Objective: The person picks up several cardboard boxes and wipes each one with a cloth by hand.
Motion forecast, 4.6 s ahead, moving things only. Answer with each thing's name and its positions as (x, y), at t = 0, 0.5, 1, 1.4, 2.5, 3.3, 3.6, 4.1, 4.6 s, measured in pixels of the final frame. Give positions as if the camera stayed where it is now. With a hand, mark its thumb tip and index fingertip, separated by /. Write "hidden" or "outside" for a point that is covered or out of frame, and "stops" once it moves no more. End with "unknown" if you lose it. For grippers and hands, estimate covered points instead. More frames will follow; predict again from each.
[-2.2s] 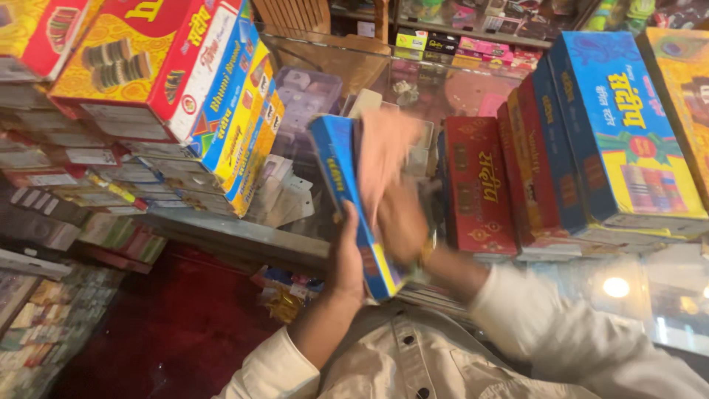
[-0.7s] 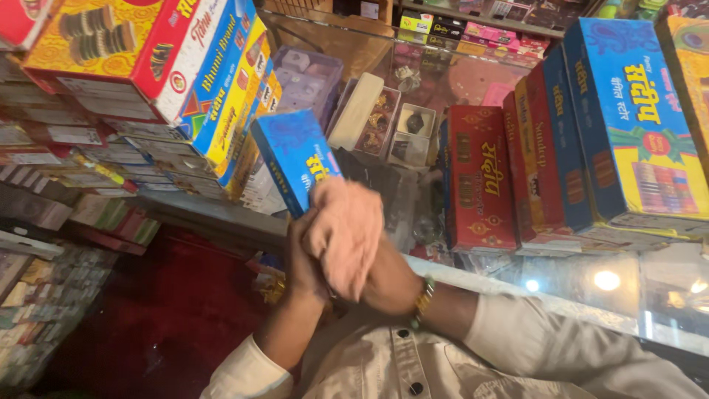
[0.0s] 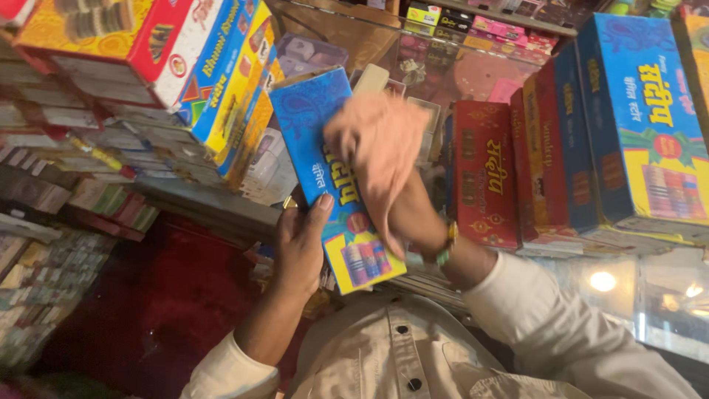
blue and yellow cardboard box: (336, 183) (331, 167) (344, 157) (333, 156) (369, 193) (332, 160) (371, 214) (358, 230) (330, 166)
peach cloth: (379, 150) (420, 233) (387, 195) (381, 203) (395, 109) (363, 228) (366, 127) (369, 160) (377, 238)
left hand: (327, 196)/(334, 193) (314, 168)/(299, 139) (340, 179)/(337, 147) (331, 173)/(313, 137) (378, 214)/(361, 174) (320, 179)/(351, 169) (349, 200)/(366, 184) (344, 199)/(368, 190) (322, 185)/(338, 170)
right hand: (347, 151)/(346, 133) (376, 242)/(368, 208) (374, 231)/(379, 190) (387, 234)/(379, 215) (375, 136)/(379, 117) (348, 241)/(350, 224) (361, 148)/(363, 133) (357, 180)/(357, 164) (359, 232)/(358, 214)

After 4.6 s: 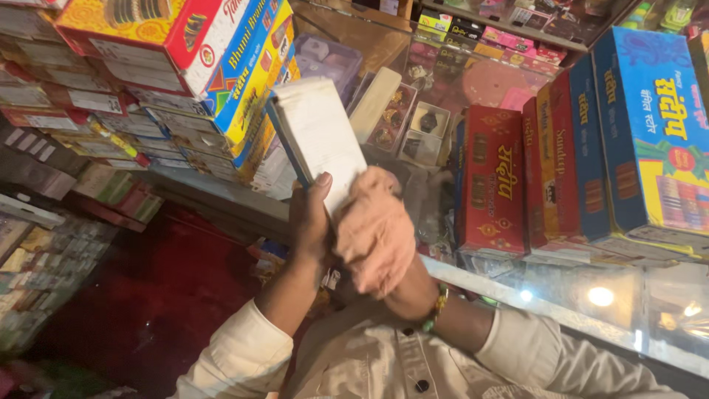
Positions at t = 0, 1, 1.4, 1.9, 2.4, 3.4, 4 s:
blue and yellow cardboard box: (329, 161) (341, 168) (333, 152) (328, 166) (351, 194) (357, 226) (343, 220)
peach cloth: (374, 233) (394, 174) (355, 181) (336, 205) (358, 133) (350, 160) (346, 177)
left hand: (321, 179)/(336, 165) (335, 168)/(339, 158) (315, 179)/(348, 169) (305, 177)/(334, 171) (336, 181)/(363, 183) (330, 209)/(355, 200) (313, 189)/(342, 200)
right hand: (357, 226)/(355, 209) (366, 174)/(365, 156) (378, 153)/(373, 133) (397, 205)/(372, 216) (354, 133)/(366, 101) (353, 118)/(350, 104) (349, 195)/(352, 179)

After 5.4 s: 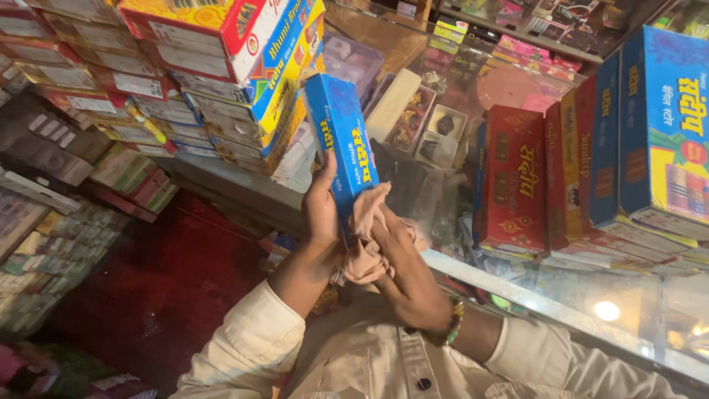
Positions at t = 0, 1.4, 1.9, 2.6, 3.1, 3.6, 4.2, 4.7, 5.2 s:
blue and yellow cardboard box: (349, 161) (387, 203) (370, 166) (367, 135) (358, 154) (358, 169) (367, 162) (353, 132) (381, 158)
peach cloth: (368, 235) (399, 119) (393, 229) (392, 189) (382, 214) (404, 239) (389, 221) (383, 225) (451, 166)
left hand: (324, 164)/(351, 153) (358, 178)/(392, 176) (338, 150)/(372, 141) (375, 181)/(401, 194) (358, 180)/(365, 172) (337, 165)/(352, 156) (363, 174)/(372, 155) (349, 189)/(364, 167) (383, 202)/(397, 184)
right hand: (369, 268)/(366, 213) (405, 100)/(416, 75) (384, 244)/(397, 224) (383, 204)/(390, 158) (384, 224)/(390, 180) (409, 206)/(400, 183) (385, 230)/(394, 170) (377, 243)/(389, 170) (446, 176)/(458, 144)

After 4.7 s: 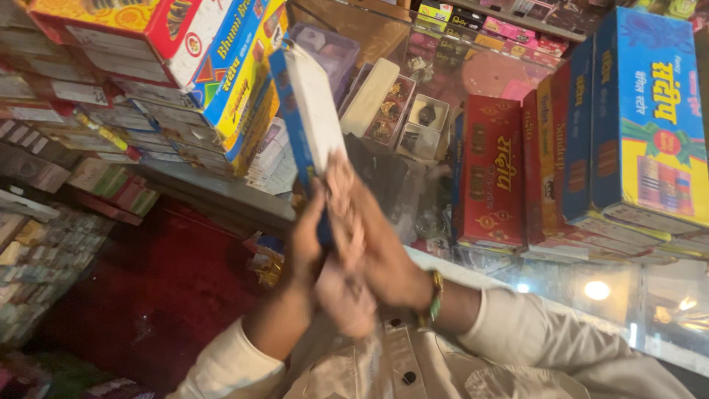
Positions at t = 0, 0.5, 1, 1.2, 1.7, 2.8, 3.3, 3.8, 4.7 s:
blue and yellow cardboard box: (316, 139) (347, 166) (368, 236) (319, 140) (350, 186) (356, 191) (374, 200) (366, 198) (323, 165)
peach cloth: (346, 238) (415, 173) (361, 152) (336, 195) (367, 109) (395, 131) (417, 107) (402, 133) (367, 198)
left hand: (314, 200)/(332, 174) (348, 212)/(366, 190) (363, 259)/(374, 236) (326, 220)/(349, 211) (347, 233)/(363, 212) (358, 246)/(368, 220) (367, 232)/(370, 217) (351, 214)/(327, 173) (323, 198)/(329, 175)
right hand: (340, 257)/(350, 180) (409, 184)/(422, 150) (383, 107)/(360, 96) (325, 248)/(337, 171) (352, 130)/(361, 121) (383, 141)/(379, 136) (405, 106)/(402, 111) (390, 132)/(390, 109) (355, 221)/(350, 193)

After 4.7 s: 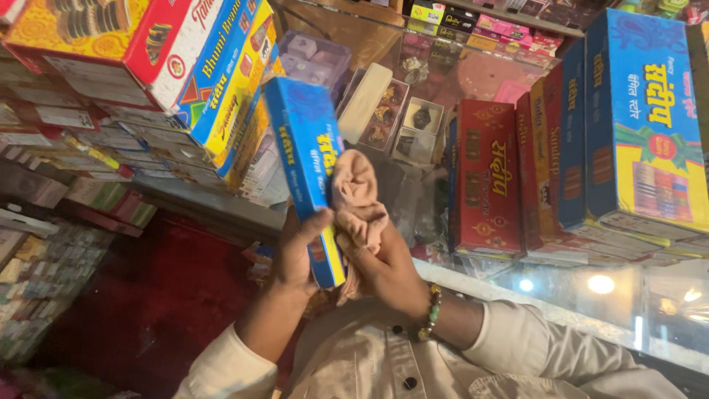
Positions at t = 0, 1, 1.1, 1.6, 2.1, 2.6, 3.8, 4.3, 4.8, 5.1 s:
blue and yellow cardboard box: (312, 177) (334, 179) (322, 172) (314, 175) (326, 168) (380, 219) (500, 165) (500, 177) (514, 168) (514, 168)
peach cloth: (359, 208) (372, 208) (360, 219) (349, 237) (400, 226) (397, 120) (526, 308) (488, 309) (355, 168) (244, 23)
red and yellow cardboard box: (96, 30) (96, 30) (96, 30) (96, 30) (96, 30) (96, 30) (96, 30) (96, 30) (96, 30) outside
left hand: (314, 211)/(320, 187) (316, 182)/(317, 158) (311, 187)/(339, 171) (298, 197)/(337, 184) (291, 153)/(334, 148) (381, 237)/(383, 223) (505, 169)/(476, 123) (499, 204)/(478, 155) (168, 121)/outside (132, 142)/outside
right hand: (348, 233)/(342, 204) (359, 229)/(358, 197) (348, 253)/(342, 234) (353, 284)/(335, 246) (396, 230)/(389, 209) (392, 126)/(384, 115) (521, 317)/(503, 295) (493, 302)/(479, 281) (371, 182)/(346, 153) (188, 6)/outside

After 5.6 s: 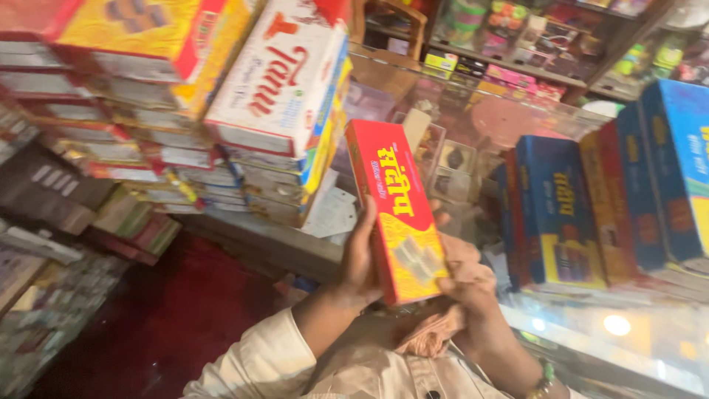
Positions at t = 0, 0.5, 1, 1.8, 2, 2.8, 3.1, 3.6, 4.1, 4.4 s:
peach cloth: (452, 294) (456, 194) (453, 205) (444, 175) (433, 244) (442, 179) (398, 201) (418, 211) (470, 163) (450, 242)
red and yellow cardboard box: (397, 211) (458, 290) (442, 268) (422, 227) (411, 196) (426, 263) (440, 228) (397, 162) (460, 243) (432, 238)
left hand: (366, 197)/(419, 186) (441, 248)/(463, 248) (429, 249)/(441, 236) (420, 239)/(417, 210) (416, 243)/(429, 214) (411, 311)/(412, 241) (417, 301)/(420, 238) (385, 222)/(419, 225) (444, 246)/(461, 233) (437, 242)/(443, 229)
right hand: (447, 276)/(441, 253) (460, 213)/(461, 172) (450, 233)/(457, 187) (446, 195)/(443, 177) (437, 283)/(434, 237) (474, 219)/(461, 197) (431, 193)/(424, 177) (425, 261)/(430, 214) (475, 175)/(458, 164) (445, 272)/(437, 250)

